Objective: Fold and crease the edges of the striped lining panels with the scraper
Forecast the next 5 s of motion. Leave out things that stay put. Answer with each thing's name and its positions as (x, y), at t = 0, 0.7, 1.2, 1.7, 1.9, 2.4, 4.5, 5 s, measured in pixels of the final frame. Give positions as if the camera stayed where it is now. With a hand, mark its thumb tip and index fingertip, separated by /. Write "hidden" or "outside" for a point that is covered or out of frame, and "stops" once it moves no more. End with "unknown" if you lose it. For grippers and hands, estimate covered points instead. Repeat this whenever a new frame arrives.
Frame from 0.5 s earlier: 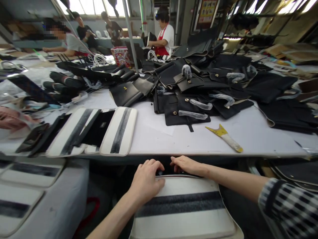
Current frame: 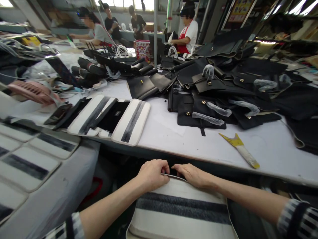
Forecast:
black bag with white striped lining panel: (182, 208) (176, 206) (172, 206) (175, 209) (181, 211) (182, 208) (179, 206) (173, 209)
left hand: (164, 179)/(167, 176) (157, 182)/(156, 176) (151, 179)/(150, 176) (153, 176)/(148, 177) (155, 181)/(152, 175) (160, 181)/(155, 175) outside outside
right hand: (176, 166)/(174, 177) (163, 173)/(158, 169) (159, 173)/(153, 171) (155, 177)/(151, 175) (157, 178)/(153, 180) (192, 182)/(183, 176) unknown

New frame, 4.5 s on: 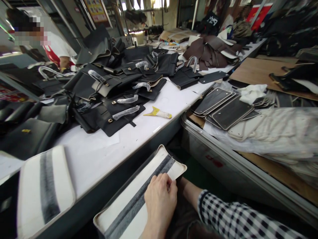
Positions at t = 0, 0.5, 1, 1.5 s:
black bag with white striped lining panel: (139, 196) (139, 202) (140, 202) (141, 196)
left hand: (171, 182)/(170, 189) (172, 182)/(171, 189) (170, 187)/(169, 186) (151, 217)/(154, 223)

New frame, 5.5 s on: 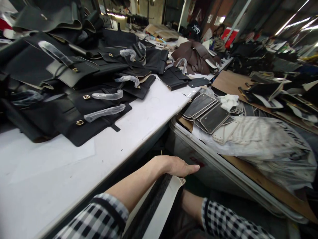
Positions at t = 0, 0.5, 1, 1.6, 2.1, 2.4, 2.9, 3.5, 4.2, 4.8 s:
black bag with white striped lining panel: (154, 207) (152, 206) (151, 206) (152, 204) (150, 203) (148, 202) (148, 201) (149, 199) (146, 211) (144, 237)
yellow forked scraper with taped handle: hidden hidden (181, 161) (200, 191) (195, 193) (192, 195) (189, 198) (184, 200) (174, 200) (211, 202)
left hand: (203, 169)/(189, 175) (199, 176)/(186, 177) (178, 189)/(186, 177) (180, 188)/(184, 171) (179, 185)/(184, 171) (178, 185)/(185, 171) (177, 185)/(185, 172) (175, 184)/(185, 172) (184, 185)/(180, 177) (176, 174)/(173, 155)

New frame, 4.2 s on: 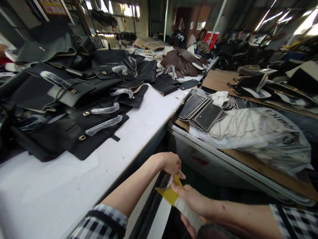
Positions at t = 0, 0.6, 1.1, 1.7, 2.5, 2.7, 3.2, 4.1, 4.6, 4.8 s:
black bag with white striped lining panel: (152, 211) (150, 233) (148, 214) (155, 199) (157, 197) (156, 199) (153, 204) (155, 198) (156, 195) (157, 192)
yellow forked scraper with taped handle: (177, 198) (210, 194) (185, 171) (150, 162) (157, 157) (158, 156) (162, 154) stops
left hand: (184, 181)/(180, 175) (174, 171)/(170, 155) (153, 166)/(155, 164) (152, 165)/(157, 169) (153, 164)/(153, 179) (154, 164)/(152, 178) (155, 164)/(149, 178) (155, 166)/(155, 161) (154, 165)/(153, 171) (154, 165)/(153, 172)
right hand: (174, 183)/(178, 210) (199, 195)/(198, 209) (180, 175)/(174, 171) (151, 163)/(151, 174) unknown

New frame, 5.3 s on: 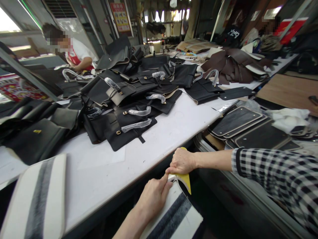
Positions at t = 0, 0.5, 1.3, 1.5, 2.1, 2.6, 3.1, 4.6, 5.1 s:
black bag with white striped lining panel: (169, 216) (169, 220) outside outside (155, 238) (155, 233) outside hidden hidden
yellow forked scraper with taped handle: (182, 175) (184, 178) (184, 194) (186, 197) (190, 181) (179, 174) (184, 182) (112, 238) outside
left hand: (170, 183)/(171, 184) (171, 184)/(171, 184) (169, 179)/(169, 190) (170, 182)/(174, 183) (170, 184)/(174, 179) (173, 184)/(177, 179) (177, 184)/(177, 183) unknown
right hand: (167, 171)/(177, 169) (168, 171)/(178, 172) (172, 176)/(183, 183) (173, 178)/(185, 186) (193, 166)/(179, 179) (171, 179)/(172, 180) (177, 188)/(175, 183) outside/(110, 227) outside

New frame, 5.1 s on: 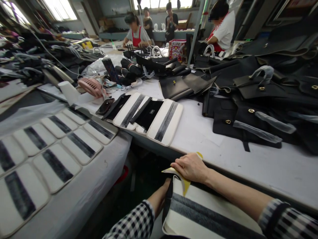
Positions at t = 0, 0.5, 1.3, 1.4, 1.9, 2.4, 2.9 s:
yellow forked scraper with taped handle: (185, 175) (180, 175) (181, 176) (181, 176) (184, 178) (189, 189) (194, 192)
right hand: (172, 164)/(180, 170) (166, 168)/(174, 170) (166, 173)/(175, 171) (167, 173)/(176, 171) (169, 175)/(178, 173) (172, 179)/(182, 182) (181, 180)/(190, 184)

